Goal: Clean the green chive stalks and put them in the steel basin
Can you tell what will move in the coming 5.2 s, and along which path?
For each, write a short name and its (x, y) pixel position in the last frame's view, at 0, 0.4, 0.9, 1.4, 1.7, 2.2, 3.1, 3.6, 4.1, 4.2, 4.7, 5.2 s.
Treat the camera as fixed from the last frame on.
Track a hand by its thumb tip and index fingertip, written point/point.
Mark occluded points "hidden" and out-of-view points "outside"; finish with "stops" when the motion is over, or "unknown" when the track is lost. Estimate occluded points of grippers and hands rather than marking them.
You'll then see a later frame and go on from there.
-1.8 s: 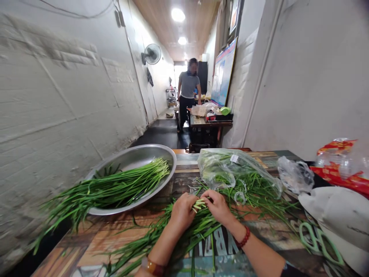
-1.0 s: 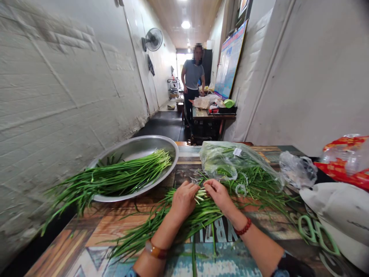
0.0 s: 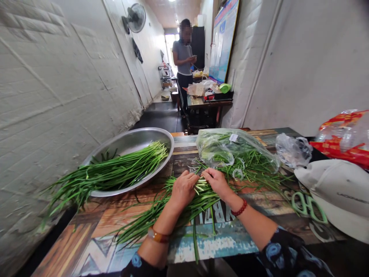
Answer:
left hand: (193, 183)/(197, 185) (195, 181)/(198, 181) (196, 179)/(198, 179) (199, 178)/(198, 183) (202, 179)/(200, 182) (199, 175)/(199, 180) (199, 178)/(198, 183) (197, 179)/(196, 183) (196, 182)/(196, 184) (195, 182)/(196, 184) (194, 182)/(198, 183) (196, 176)/(197, 180)
right hand: (202, 173)/(203, 179) (213, 162)/(211, 170) (203, 174)/(202, 177) (214, 163)/(211, 172) (206, 172)/(204, 171) (206, 172)/(204, 172) (201, 177)/(200, 179) (200, 178)/(199, 179) (204, 180)/(199, 181) (204, 180)/(199, 181) (202, 176)/(200, 179) (213, 165)/(211, 167)

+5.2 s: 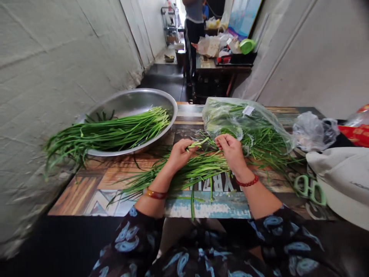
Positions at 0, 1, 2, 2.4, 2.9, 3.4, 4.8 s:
left hand: (197, 147)/(197, 152) (202, 151)/(199, 157) (194, 155)/(200, 149) (194, 154)/(196, 148) (196, 157)/(198, 157) (191, 151)/(194, 151) (197, 152)/(202, 142)
right hand: (217, 137)/(214, 140) (217, 145)/(205, 131) (198, 173)/(196, 138) (192, 174)/(191, 142) (194, 156)/(189, 139) (198, 152)/(192, 142) (205, 154)/(203, 153)

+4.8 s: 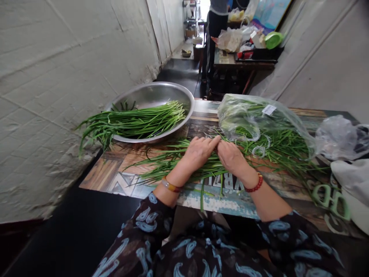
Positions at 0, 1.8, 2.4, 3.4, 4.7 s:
bunch of green chive stalks: (173, 158) (195, 121) (185, 126) (196, 143) (134, 119)
left hand: (210, 147)/(217, 137) (180, 152)/(177, 143) (193, 145)/(189, 139) (172, 140)/(167, 133) (158, 106)/(158, 105)
right hand: (218, 149)/(216, 148) (227, 138)/(226, 145) (222, 143)/(220, 149) (226, 144)/(222, 140) (207, 160)/(202, 155)

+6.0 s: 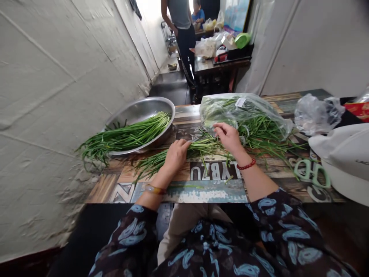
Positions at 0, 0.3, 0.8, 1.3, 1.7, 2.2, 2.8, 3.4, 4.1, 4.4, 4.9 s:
small bunch of green chive stalks: hidden hidden (170, 155) (172, 157) (166, 154) (169, 155) (168, 157) (166, 156) (165, 156) stops
left hand: (187, 150)/(193, 144) (193, 158)/(197, 150) (189, 135)/(193, 135) (201, 150)/(203, 153) (188, 136)/(190, 136) (198, 143)/(199, 150) (196, 142)/(197, 147) (196, 143)/(197, 147) (191, 140)/(191, 145) (183, 137)/(184, 140) (185, 138)/(185, 143)
right hand: (216, 129)/(212, 127) (212, 134)/(208, 135) (216, 136)/(212, 138) (215, 138)/(215, 138) (209, 134)/(210, 133) (201, 141)/(202, 139) (213, 132)/(210, 131) (199, 141)/(200, 143) (215, 129)/(214, 133) (218, 132)/(217, 134) (206, 140)/(204, 141)

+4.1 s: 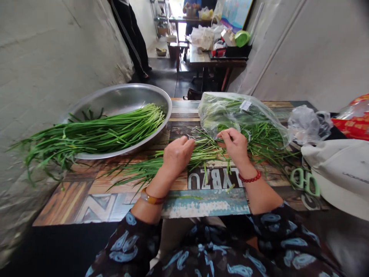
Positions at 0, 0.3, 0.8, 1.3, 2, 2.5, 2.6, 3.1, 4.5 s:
left hand: (192, 144)/(191, 149) (182, 139)/(181, 142) (183, 140)/(182, 145) (182, 138)/(183, 143) (196, 146)/(195, 149) (198, 147)/(192, 156) (199, 147)/(192, 156) (198, 147)/(192, 156) (188, 139)/(186, 146)
right hand: (221, 133)/(218, 137) (221, 136)/(219, 138) (206, 143)/(203, 143) (208, 142)/(206, 144) (206, 144)/(205, 146) (202, 146)/(203, 147) (202, 145)/(203, 147) (208, 142)/(208, 144) (208, 141)/(206, 148)

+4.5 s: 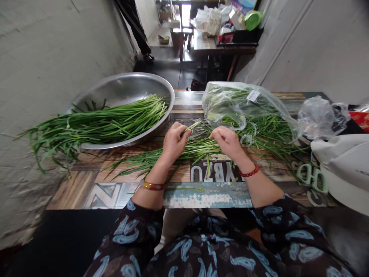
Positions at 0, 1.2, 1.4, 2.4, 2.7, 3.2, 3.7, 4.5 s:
left hand: (190, 131)/(188, 138) (192, 133)/(191, 139) (193, 133)/(194, 136) (201, 141)/(196, 147) (198, 139)/(193, 146) (201, 141)/(196, 148) (201, 142)/(198, 148) (194, 136)/(192, 143)
right hand: (211, 134)/(209, 141) (210, 136)/(209, 137) (210, 135)/(208, 137) (212, 129)/(211, 133) (225, 123)/(222, 129) (207, 136)/(208, 140) (209, 132)/(208, 137) (213, 131)/(209, 133)

